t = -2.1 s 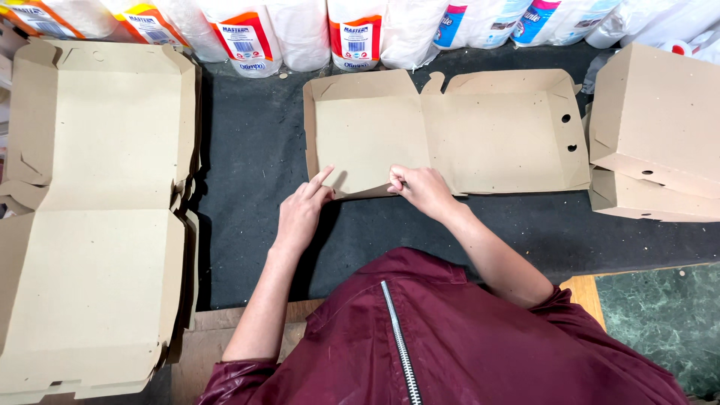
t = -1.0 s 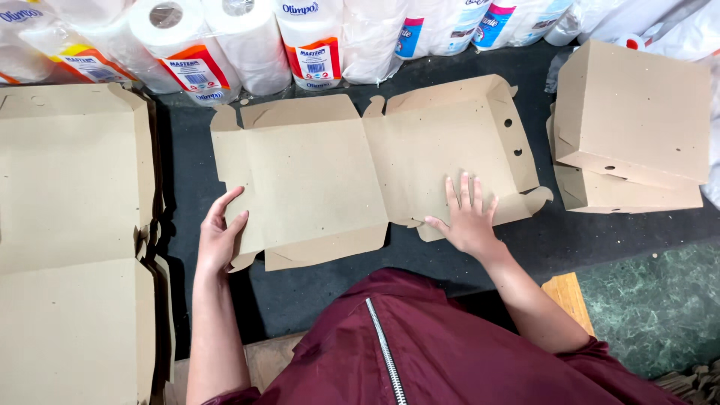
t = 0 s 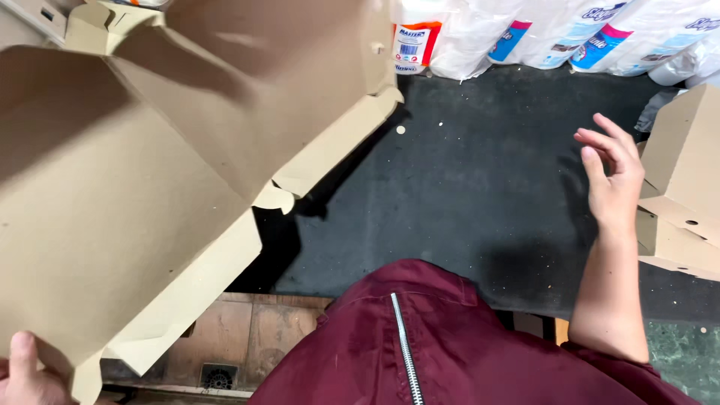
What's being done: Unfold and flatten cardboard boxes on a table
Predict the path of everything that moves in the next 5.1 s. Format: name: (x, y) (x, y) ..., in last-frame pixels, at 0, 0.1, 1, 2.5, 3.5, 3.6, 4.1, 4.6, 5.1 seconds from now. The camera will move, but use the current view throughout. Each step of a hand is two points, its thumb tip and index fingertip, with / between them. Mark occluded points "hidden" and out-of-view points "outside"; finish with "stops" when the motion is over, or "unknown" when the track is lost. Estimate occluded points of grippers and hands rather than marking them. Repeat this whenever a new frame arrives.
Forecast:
brown cardboard clamshell box: (180, 141) (177, 143) (144, 180) stops
brown cardboard clamshell box: (689, 158) (689, 158) outside (440, 146) (438, 127) (439, 129) stops
right hand: (587, 146)/(581, 134) (593, 152)/(588, 139) outside (475, 175)/(488, 113) (489, 174)/(496, 159) (495, 174)/(503, 164) (489, 170)/(494, 174) (509, 167)/(510, 172) (468, 210)/(493, 168)

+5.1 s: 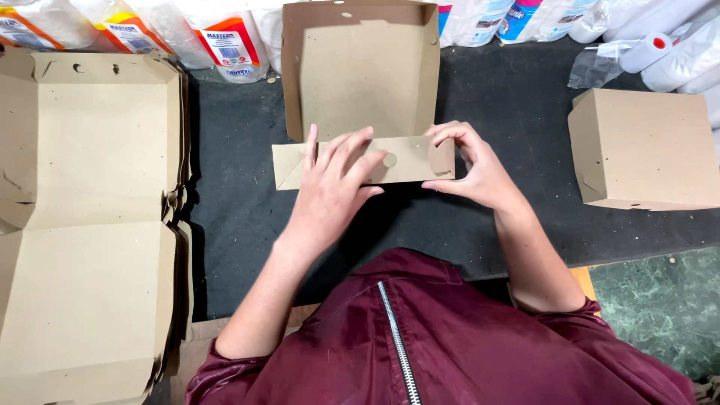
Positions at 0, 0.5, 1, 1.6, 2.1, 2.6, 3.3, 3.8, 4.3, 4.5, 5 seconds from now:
brown cardboard clamshell box: (362, 118) (366, 122) (366, 121) (365, 142) (446, 122) (428, 124) (422, 124) (417, 125) (411, 124) (391, 130) (324, 147)
left hand: (377, 185)/(377, 153) (309, 158)/(303, 166) (285, 142)/(295, 153) (390, 209)/(369, 198) (355, 209)/(344, 200) (377, 193)/(371, 173) (384, 160)/(370, 155) (383, 161)/(368, 154) (359, 153)/(339, 149) (329, 161)/(308, 161) (300, 207)/(290, 198)
right hand: (421, 190)/(435, 146) (425, 190)/(423, 145) (429, 189)/(428, 147) (436, 95)/(453, 74) (544, 109)/(545, 103) (498, 141)/(516, 128) (429, 179)/(428, 176) (421, 183)/(416, 182) (441, 183)/(436, 172) (453, 184)/(455, 161) (409, 202)/(404, 200)

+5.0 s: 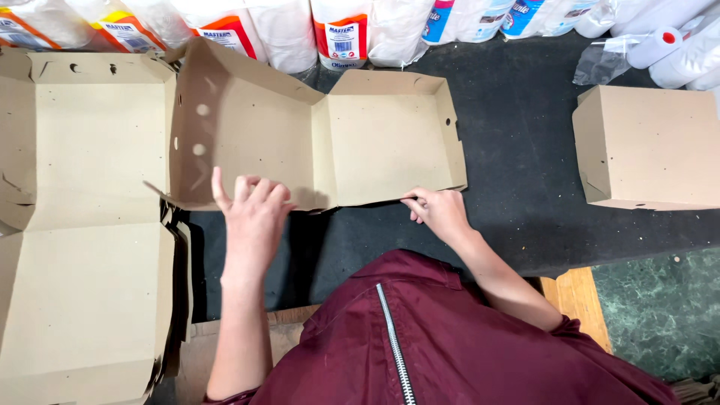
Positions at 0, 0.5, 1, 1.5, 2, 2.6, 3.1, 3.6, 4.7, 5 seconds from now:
brown cardboard clamshell box: (322, 149) (318, 149) (318, 151) (320, 151) (341, 144) (325, 102) (300, 138) (275, 142) (311, 145) (337, 140)
left hand: (297, 210)/(287, 201) (374, 197)/(371, 197) (372, 196)/(372, 197) (377, 202)/(375, 205) (359, 114)/(354, 99) outside (245, 209)/(214, 179) (200, 199)/(185, 181) (329, 199)/(331, 208) (341, 194)/(343, 208)
right hand: (408, 203)/(403, 201) (450, 193)/(450, 188) (446, 197)/(436, 194) (488, 182)/(484, 167) (499, 162)/(492, 125) (565, 142)/(567, 112) (384, 247)/(376, 204) (340, 248)/(315, 216) (401, 172)/(407, 177) (450, 164)/(452, 163)

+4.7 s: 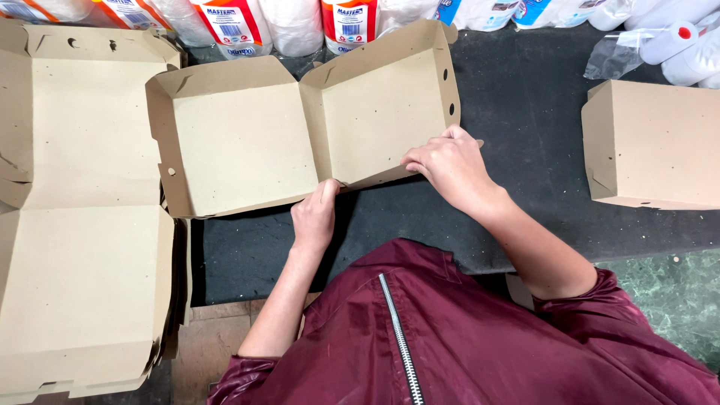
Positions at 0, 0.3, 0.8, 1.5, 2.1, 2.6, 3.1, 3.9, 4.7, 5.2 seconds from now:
brown cardboard clamshell box: (315, 129) (341, 126) (403, 137) (398, 134) (403, 133) (397, 142) (397, 146) (361, 151) (79, 215) (91, 207)
left hand: (332, 185)/(334, 195) (345, 181)/(345, 195) (358, 215)/(350, 216) (276, 200)/(280, 201) (267, 212)/(275, 213) (265, 178)/(262, 158) (255, 180)/(252, 159) (200, 201)/(201, 182) (62, 377)/(34, 375) (28, 344)/(6, 346)
right hand: (406, 161)/(412, 166) (457, 154)/(458, 154) (514, 175)/(510, 176) (361, 192)/(343, 191) (367, 192)/(355, 194) (376, 214)/(360, 212) (451, 176)/(473, 149) (518, 45)/(519, 30) (532, 106)/(531, 93) unknown

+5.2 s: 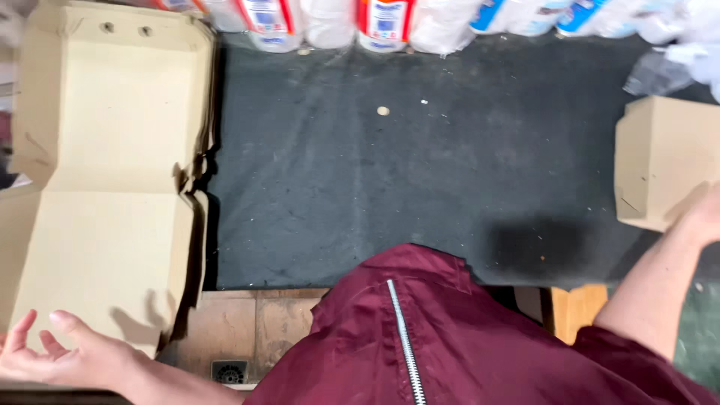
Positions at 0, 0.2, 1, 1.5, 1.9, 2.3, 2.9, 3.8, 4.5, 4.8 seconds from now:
brown cardboard clamshell box: (673, 163) (713, 161) (719, 90) (700, 50) (514, 79) (423, 127) (425, 111) (421, 113) (424, 109) (422, 106)
left hand: (58, 317)/(37, 318) (128, 231)/(148, 223) (387, 188)/(399, 181) (375, 192)/(380, 182) (411, 172)/(415, 145) (414, 154)/(420, 141) (431, 163)/(416, 165) (432, 184)/(431, 155) (426, 184)/(429, 151) (423, 177)/(421, 142)

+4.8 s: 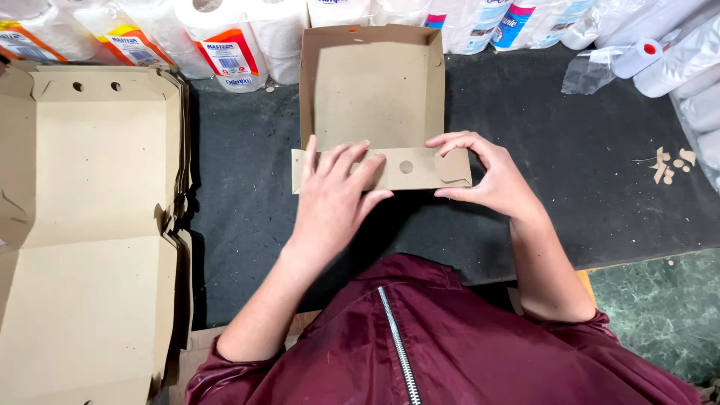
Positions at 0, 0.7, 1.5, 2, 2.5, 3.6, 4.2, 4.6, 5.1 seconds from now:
brown cardboard clamshell box: (376, 126) (377, 129) (376, 160) (431, 162) (436, 139) (438, 142) (433, 140) (408, 144) (320, 165)
left hand: (386, 189)/(379, 157) (321, 160)/(322, 176) (393, 223)/(393, 183) (409, 253)/(395, 240) (343, 175)/(343, 166) (410, 198)/(415, 202) (408, 194)/(412, 202) (365, 198)/(363, 202) (377, 234)/(379, 206)
right hand: (434, 196)/(442, 155) (434, 189)/(430, 156) (469, 120)/(458, 97) (509, 121)/(508, 114) (488, 179)/(495, 162) (435, 205)/(431, 201) (439, 200)/(432, 200) (437, 212)/(438, 191) (397, 218)/(394, 214)

